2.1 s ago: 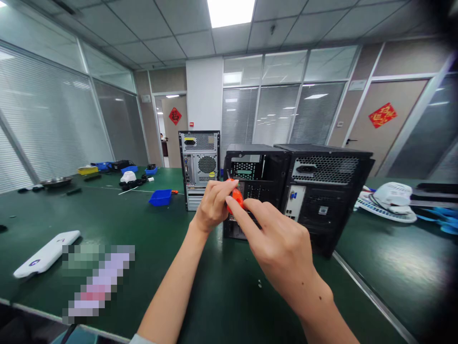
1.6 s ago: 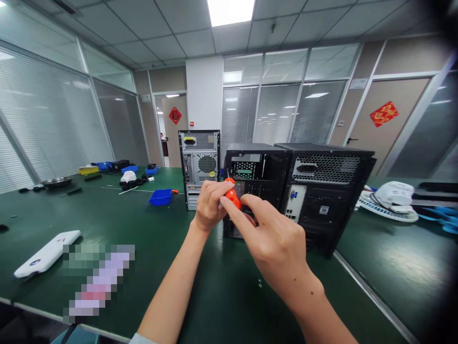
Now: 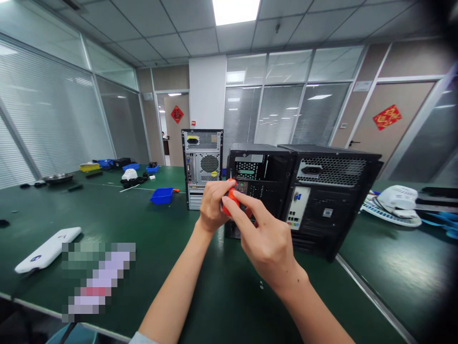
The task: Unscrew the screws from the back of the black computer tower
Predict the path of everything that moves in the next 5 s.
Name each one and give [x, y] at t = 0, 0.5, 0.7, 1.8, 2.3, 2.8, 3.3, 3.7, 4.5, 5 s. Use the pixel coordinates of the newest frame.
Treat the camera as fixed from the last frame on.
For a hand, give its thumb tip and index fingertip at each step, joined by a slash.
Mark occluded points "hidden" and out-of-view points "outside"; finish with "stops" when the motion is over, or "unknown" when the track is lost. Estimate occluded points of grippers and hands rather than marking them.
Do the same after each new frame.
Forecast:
left hand: [236, 196]/[234, 185] [229, 192]/[222, 192] [235, 193]/[223, 192] [245, 196]/[226, 192] [244, 196]/[228, 192] [242, 194]/[228, 191] [240, 191]/[224, 188] [241, 192]/[226, 188] [244, 193]/[230, 185] [243, 194]/[231, 182]
right hand: [244, 211]/[226, 199] [235, 213]/[226, 198] [234, 214]/[228, 198] [228, 212]/[236, 204] [228, 212]/[235, 205] [226, 213]/[234, 206] [244, 206]/[243, 190] [247, 193]/[249, 175] stops

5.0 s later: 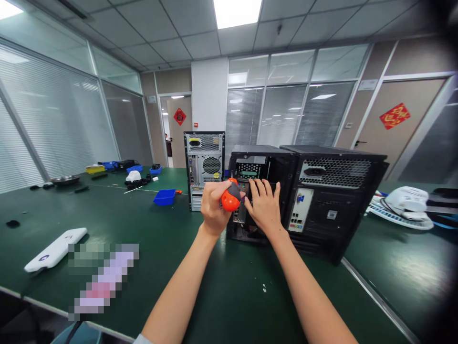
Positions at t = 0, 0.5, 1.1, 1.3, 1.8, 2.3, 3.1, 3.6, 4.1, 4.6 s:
orange and black screwdriver: [232, 194] [226, 197] [230, 196] [229, 198] [233, 199] [234, 201] [237, 202] [235, 208] [232, 213] [228, 206]
left hand: [244, 196]/[232, 184] [236, 198]/[230, 188] [229, 195]/[237, 188] [233, 197]/[240, 189] [234, 197]/[243, 192] [232, 198]/[245, 196] [235, 195]/[244, 201] [234, 201]/[241, 206] [230, 206]/[237, 212] [228, 204]/[238, 207]

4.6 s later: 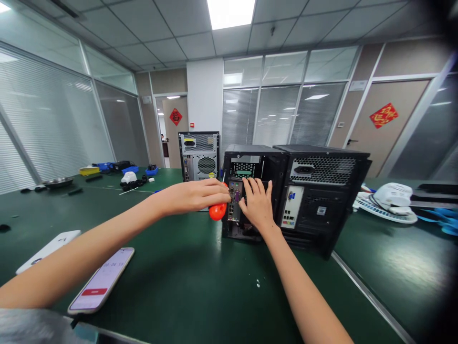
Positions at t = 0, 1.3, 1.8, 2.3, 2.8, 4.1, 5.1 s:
orange and black screwdriver: [219, 204] [260, 263] [266, 251] [264, 254] [268, 251] [262, 262] [256, 268]
small screw: hidden hidden hidden hidden hidden [225, 235] [231, 227]
left hand: [218, 201]/[229, 204] [263, 287]/[269, 281] [251, 283]/[253, 268] [248, 280]/[245, 281] [243, 263]/[243, 264] [225, 233]/[221, 233] [215, 226]/[218, 223]
right hand: [244, 196]/[243, 179] [256, 257]/[251, 256] [268, 258]/[264, 247] [266, 263]/[262, 249] [270, 261]/[266, 247] [264, 268]/[262, 258] [249, 268]/[265, 283]

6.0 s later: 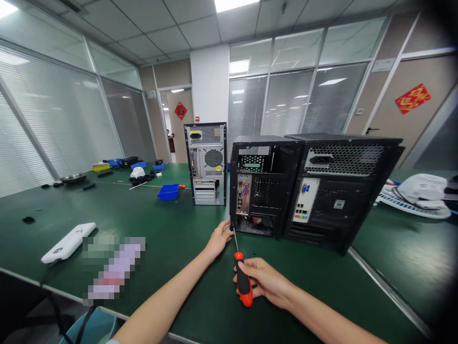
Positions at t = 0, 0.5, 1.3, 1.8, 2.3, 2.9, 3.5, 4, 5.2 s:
orange and black screwdriver: [241, 268] [241, 264] [238, 261] [235, 259] stops
left hand: [232, 230]/[232, 220] [232, 229]/[233, 221] [233, 230]/[234, 221] [235, 231]/[234, 225] [239, 248]/[238, 242] [236, 249]/[234, 243] [241, 249]/[234, 245] [242, 245]/[233, 243] [244, 244]/[233, 242]
right hand: [236, 260]/[239, 271] [236, 258]/[237, 268] [235, 254]/[234, 264] [232, 255]/[228, 259] [234, 255]/[229, 260] [229, 259]/[232, 269] [230, 270]/[234, 273] [234, 271]/[238, 274] [238, 273]/[234, 270]

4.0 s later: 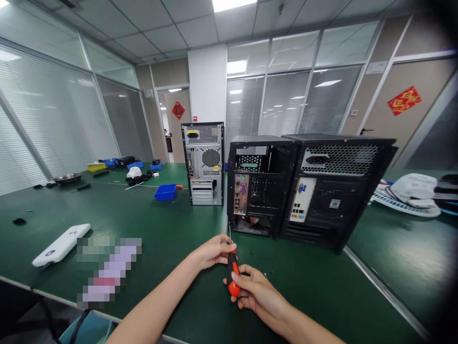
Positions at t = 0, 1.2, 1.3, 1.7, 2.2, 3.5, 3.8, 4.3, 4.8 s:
left hand: [239, 246]/[231, 243] [241, 244]/[231, 243] [241, 244]/[231, 243] [242, 243]/[236, 247] [242, 241]/[234, 251] [246, 243]/[238, 253] [245, 241]/[238, 252] stops
right hand: [231, 272]/[236, 275] [235, 274]/[231, 271] [235, 274]/[231, 271] [237, 275]/[229, 269] [235, 277]/[225, 266] [231, 275]/[232, 280] [231, 276]/[231, 281] [235, 277]/[232, 278] [233, 278]/[228, 274]

